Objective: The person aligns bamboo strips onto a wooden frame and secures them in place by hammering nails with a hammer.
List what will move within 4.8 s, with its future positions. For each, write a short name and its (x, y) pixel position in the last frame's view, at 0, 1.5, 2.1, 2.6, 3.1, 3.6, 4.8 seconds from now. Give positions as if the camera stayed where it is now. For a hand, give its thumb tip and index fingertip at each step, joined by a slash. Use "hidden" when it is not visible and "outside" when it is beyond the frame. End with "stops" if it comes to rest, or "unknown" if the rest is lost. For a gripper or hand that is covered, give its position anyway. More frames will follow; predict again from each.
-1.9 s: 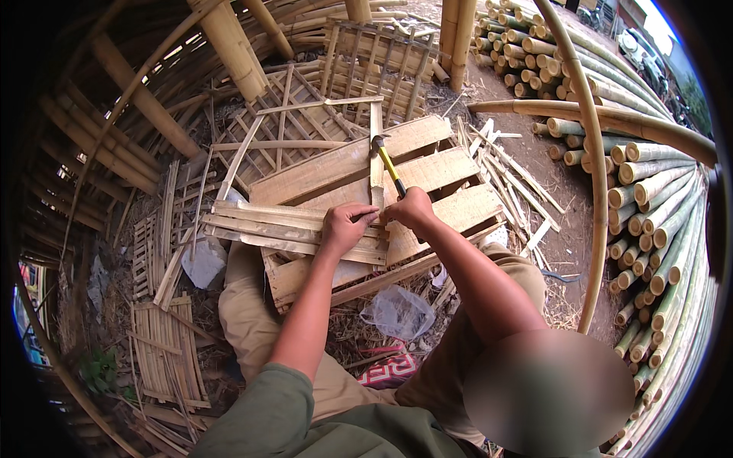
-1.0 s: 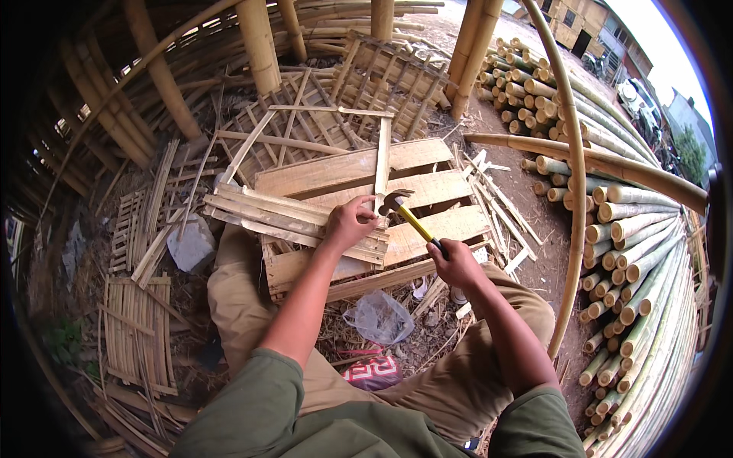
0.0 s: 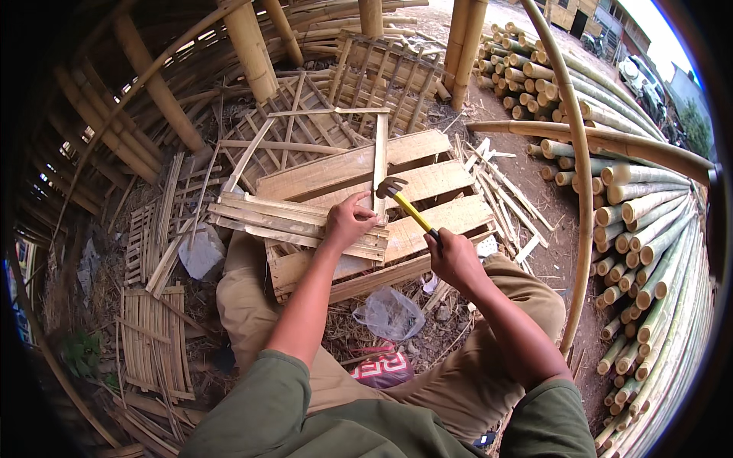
claw hammer with yellow and black handle: (411, 210) (401, 221) (404, 210) (403, 222) (406, 207) (402, 220) (405, 229)
left hand: (378, 220)/(370, 196) (376, 219)/(371, 215) (376, 218)/(371, 215) (374, 220)/(368, 216) (373, 220)/(370, 216) (376, 220)/(369, 219) (351, 195)/(355, 188)

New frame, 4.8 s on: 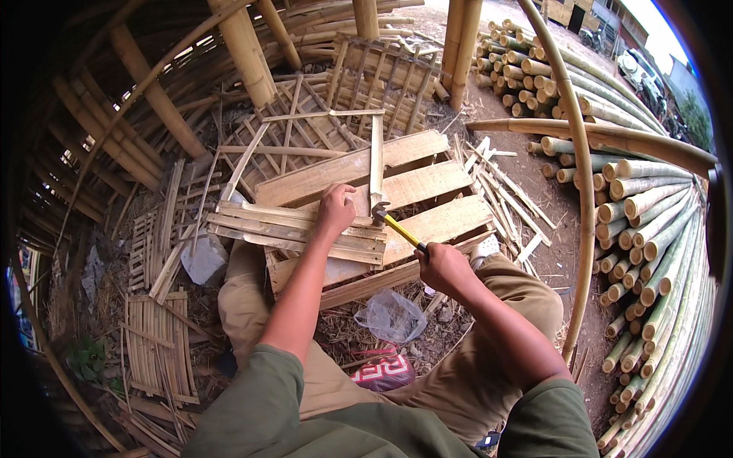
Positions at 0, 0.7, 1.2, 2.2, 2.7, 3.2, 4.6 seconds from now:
claw hammer with yellow and black handle: (402, 231) (397, 228) (402, 226) (396, 222) (391, 222) (395, 224) (398, 214)
left hand: (348, 199)/(351, 192) (350, 196)/(338, 174) (351, 197)/(338, 175) (397, 327)/(402, 329) (402, 335)/(400, 333) (410, 334)/(405, 324) (362, 220)/(362, 216)
right hand: (419, 253)/(430, 261) (419, 248)/(432, 255) (425, 248)/(437, 256) (414, 245)/(424, 252) (409, 247)/(418, 254) (412, 249)/(421, 258) (411, 236)/(424, 249)

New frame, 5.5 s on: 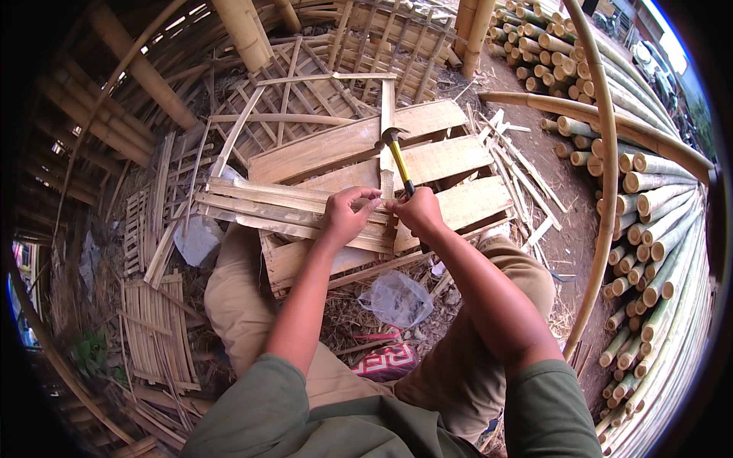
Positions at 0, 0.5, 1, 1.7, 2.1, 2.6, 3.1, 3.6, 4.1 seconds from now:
claw hammer with yellow and black handle: (400, 164) (397, 164) (386, 171) (385, 170) (386, 170) (387, 169) (399, 138) (417, 190) (417, 209)
right hand: (387, 207)/(402, 215) (388, 206)/(404, 212) (386, 206)/(403, 211) (384, 207)/(403, 210) (386, 207)/(403, 211) (397, 190)/(408, 206) (402, 163)/(419, 183) (436, 212)/(444, 221) (436, 227)/(451, 235)

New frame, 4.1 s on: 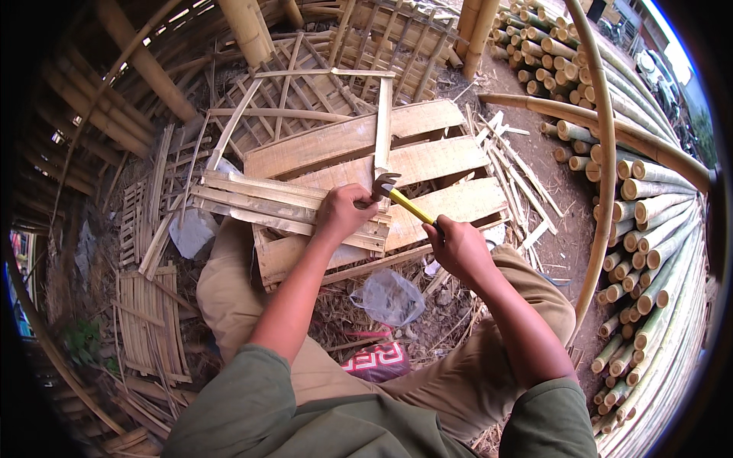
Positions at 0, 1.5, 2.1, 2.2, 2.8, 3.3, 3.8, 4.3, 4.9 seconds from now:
claw hammer with yellow and black handle: (410, 207) (405, 213) (407, 211) (410, 208) (405, 205) (412, 202) (428, 202) (409, 211) (413, 206)
left hand: (374, 206)/(368, 203) (369, 202)/(367, 198) (349, 171)/(333, 148) (351, 171)/(335, 148) stops

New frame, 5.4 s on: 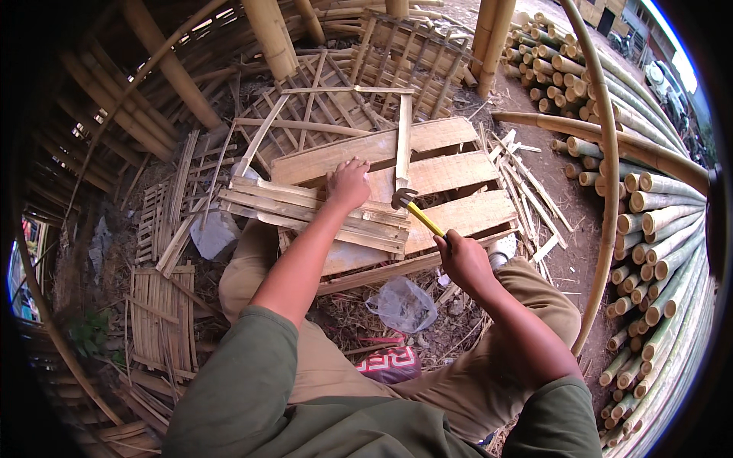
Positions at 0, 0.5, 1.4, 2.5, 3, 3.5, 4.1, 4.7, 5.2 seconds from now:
claw hammer with yellow and black handle: (423, 218) (421, 222) (423, 231) (428, 222) (439, 227) (433, 213) (394, 172) (388, 173) (399, 164)
left hand: (363, 179)/(365, 162) (360, 173)/(352, 151) unknown
right hand: (439, 240)/(450, 247) (438, 240)/(452, 246) (447, 244)/(458, 240) (442, 243)/(454, 250) (446, 247)/(459, 248) (443, 236)/(455, 248) (393, 209)/(402, 207) (393, 208)/(405, 213) (403, 200)/(412, 208)

